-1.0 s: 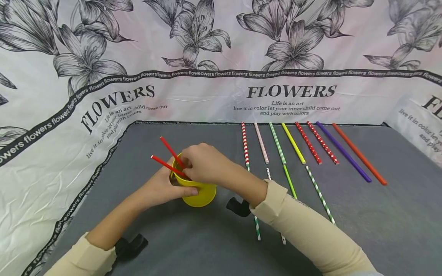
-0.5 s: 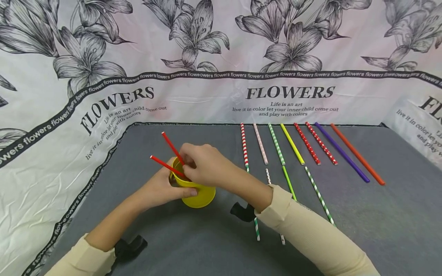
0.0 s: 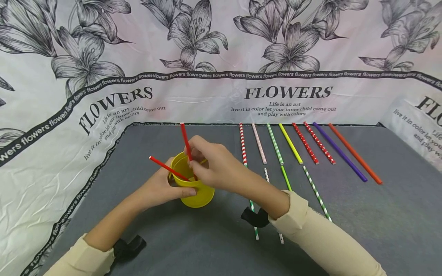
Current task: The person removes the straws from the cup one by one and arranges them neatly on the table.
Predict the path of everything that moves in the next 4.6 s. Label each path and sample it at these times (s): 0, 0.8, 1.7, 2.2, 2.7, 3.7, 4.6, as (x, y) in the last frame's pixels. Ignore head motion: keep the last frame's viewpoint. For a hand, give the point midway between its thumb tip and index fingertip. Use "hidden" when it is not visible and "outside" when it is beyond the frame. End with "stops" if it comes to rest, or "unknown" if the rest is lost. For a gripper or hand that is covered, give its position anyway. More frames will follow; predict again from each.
solid red straw: (189, 151) (225, 135) (248, 136) (256, 144) (274, 152) (308, 168) (332, 189)
right hand: (193, 160) (221, 144) (245, 139) (257, 141) (273, 148) (304, 160) (324, 185)

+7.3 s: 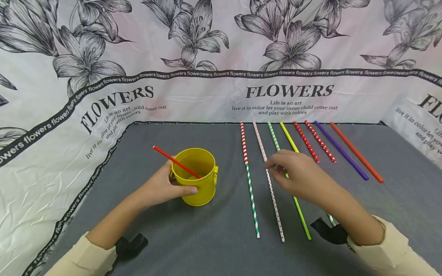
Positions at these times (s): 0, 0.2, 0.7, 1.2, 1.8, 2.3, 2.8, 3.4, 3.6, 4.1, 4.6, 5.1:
solid red straw: (177, 163) (177, 163) (177, 163) (176, 162) (177, 156) (180, 151) (190, 148) (209, 139) (218, 136) (241, 127) (268, 133) (297, 146)
right hand: (272, 171) (247, 161) (194, 169) (192, 169) (189, 165) (191, 161) (196, 159) (211, 150) (217, 147) (241, 138) (270, 137) (296, 147)

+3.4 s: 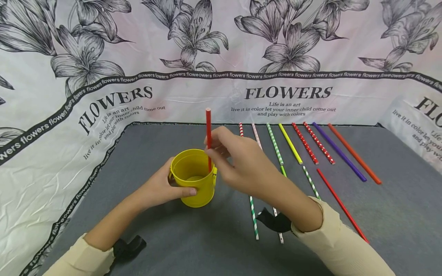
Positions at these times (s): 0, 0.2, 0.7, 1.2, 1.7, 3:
solid red straw: (209, 140) (218, 138) (241, 128) (268, 135) (296, 147) (350, 184)
right hand: (211, 151) (217, 149) (241, 139) (270, 138) (296, 148) (342, 172)

